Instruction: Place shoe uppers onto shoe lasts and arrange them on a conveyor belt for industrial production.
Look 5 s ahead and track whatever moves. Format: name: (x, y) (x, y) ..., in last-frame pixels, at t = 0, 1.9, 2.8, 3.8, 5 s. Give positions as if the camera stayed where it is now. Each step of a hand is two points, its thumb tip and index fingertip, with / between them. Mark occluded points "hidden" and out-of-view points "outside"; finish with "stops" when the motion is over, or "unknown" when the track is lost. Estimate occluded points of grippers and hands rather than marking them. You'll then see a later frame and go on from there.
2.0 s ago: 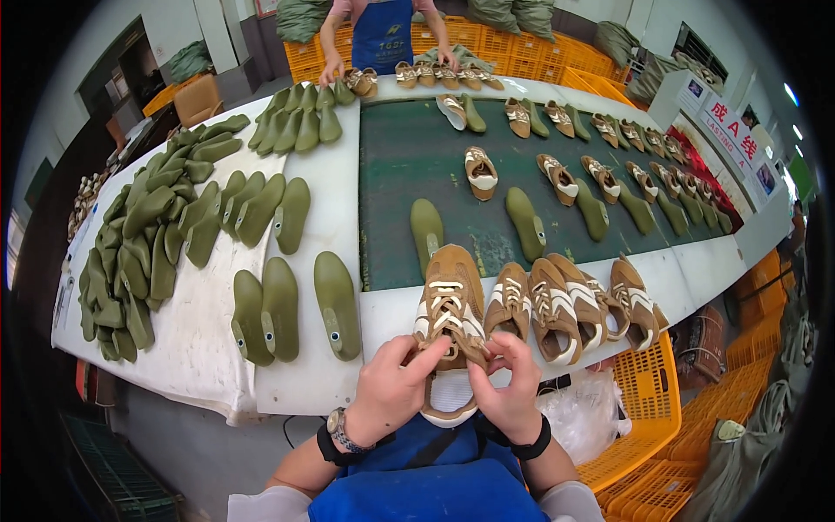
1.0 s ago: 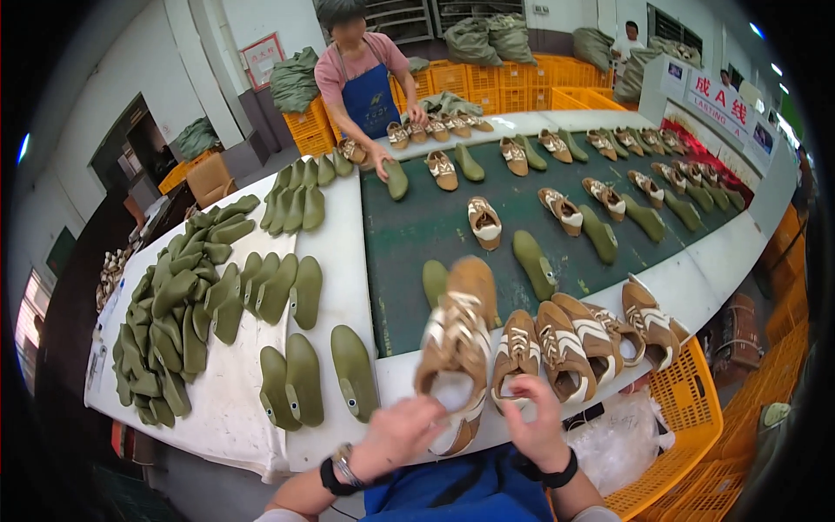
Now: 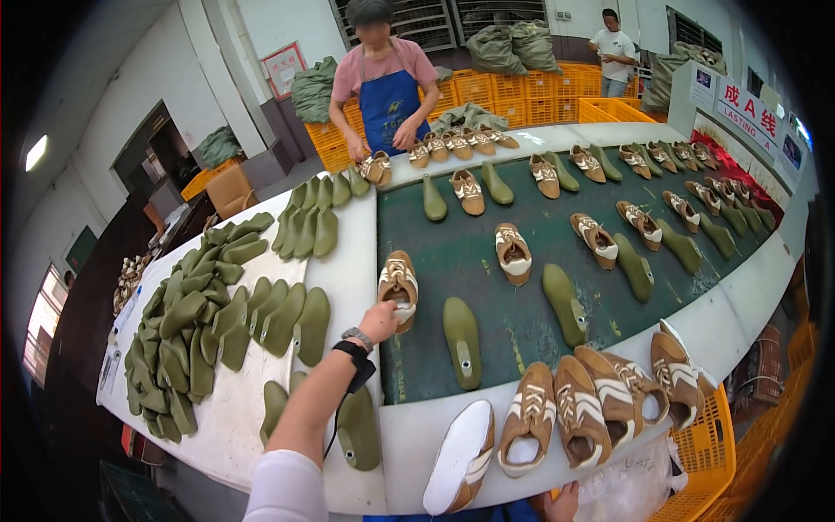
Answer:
brown shoe upper with white stripes: (398, 288) (422, 281) stops
green shoe last: (300, 389) (306, 400) (346, 429) stops
green shoe last: (357, 425) (346, 409) (386, 430) stops
green shoe last: (312, 325) (312, 325) (296, 335) (315, 419) (315, 419)
left hand: (399, 319)/(395, 311) (341, 418)/(324, 416) (341, 361)/(325, 345) (280, 424)/(270, 410) (322, 435)/(305, 418)
right hand: (554, 488)/(562, 483) (549, 475)/(562, 471) (547, 478)/(559, 474) (536, 474)/(547, 469) (532, 478)/(545, 475)

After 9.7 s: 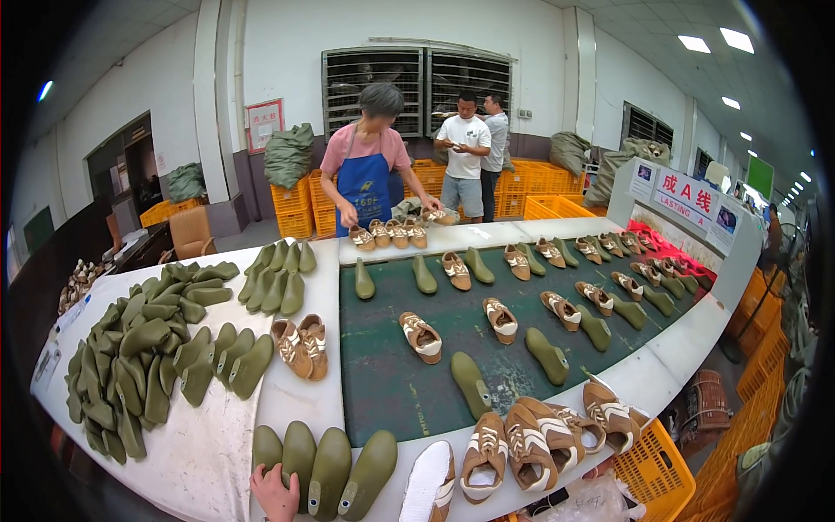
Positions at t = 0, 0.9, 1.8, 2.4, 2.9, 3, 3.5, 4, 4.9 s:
green shoe last: (298, 461) (298, 461) (297, 450) (375, 382) (391, 386) stops

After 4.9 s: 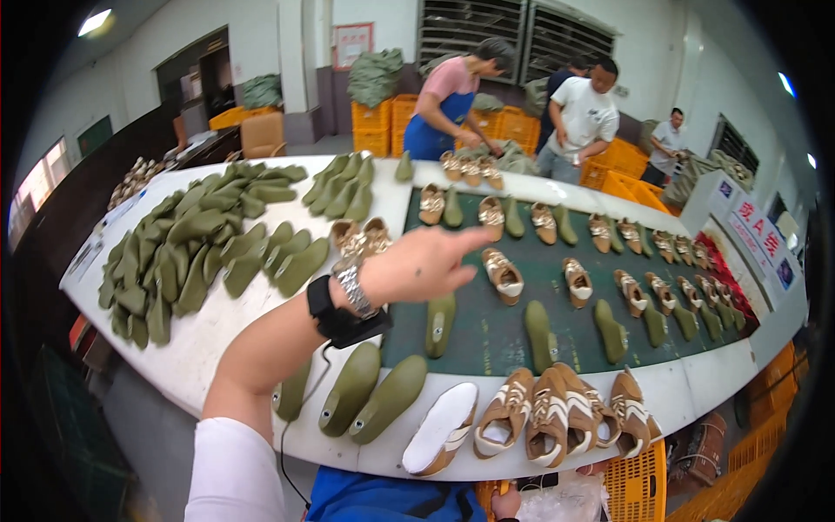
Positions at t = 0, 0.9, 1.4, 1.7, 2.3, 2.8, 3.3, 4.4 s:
brown shoe upper with white stripes: (348, 241) (350, 250) (360, 253) (378, 344) (488, 402) (469, 396) (459, 390) (464, 405)
left hand: (465, 276)/(487, 235) (342, 252)/(346, 240) (336, 269)/(341, 256) (350, 365)/(369, 337) (434, 406)/(466, 400) (429, 411)/(452, 411) (415, 402)/(438, 393) (412, 441)/(413, 429)
right hand: (495, 485)/(504, 482) (505, 504)/(504, 511) (486, 490)/(493, 491) (481, 503)/(491, 492) (443, 445)/(467, 426) (436, 435)/(455, 422) (445, 428)/(456, 418) (461, 438)/(480, 419)

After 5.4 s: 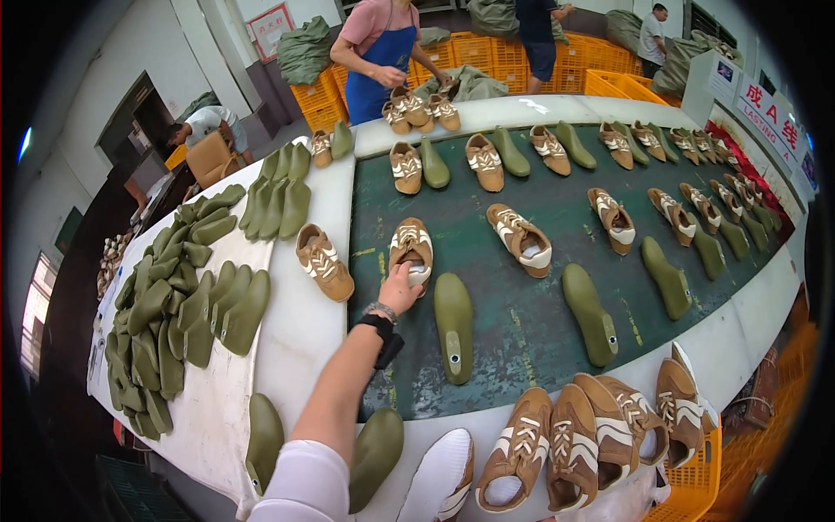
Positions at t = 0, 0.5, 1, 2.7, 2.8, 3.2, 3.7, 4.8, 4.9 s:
brown shoe upper with white stripes: (324, 262) (323, 262) (335, 275) outside outside outside outside outside (471, 521)
green shoe last: (330, 446) (330, 446) (330, 446) (330, 446) (330, 446) (330, 446) (330, 446) (324, 429) (329, 401)
left hand: (419, 284)/(410, 264) (318, 281)/(307, 259) (322, 281)/(319, 265) outside outside outside outside (323, 448)/(307, 419) (327, 418)/(316, 389)
right hand: (522, 516)/(529, 510) (522, 512)/(534, 502) (532, 510)/(539, 505) outside/(468, 502) outside/(471, 500) outside outside outside outside

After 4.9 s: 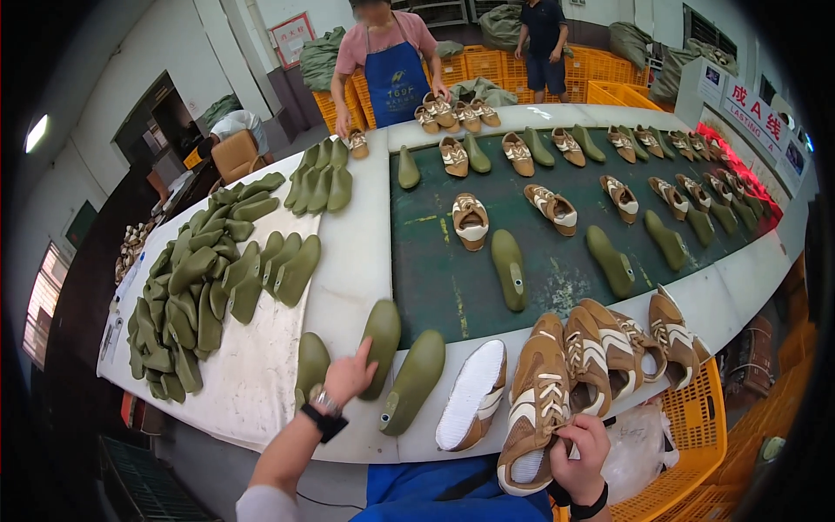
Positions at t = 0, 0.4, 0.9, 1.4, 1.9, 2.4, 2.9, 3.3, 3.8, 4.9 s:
brown shoe upper with white stripes: (536, 411) (558, 402) (523, 389) (459, 386) (308, 342) (316, 338) (382, 271) (391, 232) (401, 242) (408, 261)
brown shoe upper with white stripes: (357, 144) (357, 144) (357, 144) (357, 144) (357, 144) (357, 144) (357, 144) (357, 144) (357, 144) (443, 421)
green shoe last: (378, 347) (418, 291) (428, 292) stops
left hand: (376, 363)/(367, 336) (422, 296)/(413, 276) (448, 391)/(459, 353) (442, 460)/(440, 443) (333, 406)/(315, 396) (338, 384)/(324, 374) (321, 297)/(360, 298) (391, 266)/(386, 264) (400, 265)/(386, 252) (425, 461)/(427, 461)
right hand: (563, 439)/(566, 432) (574, 439)/(576, 431) (542, 416)/(541, 408) (465, 421)/(464, 411) (552, 452)/(563, 440) (550, 450)/(559, 443) (545, 452)/(553, 448) (543, 451)/(551, 448) (548, 459)/(551, 458) (459, 457)/(466, 420)

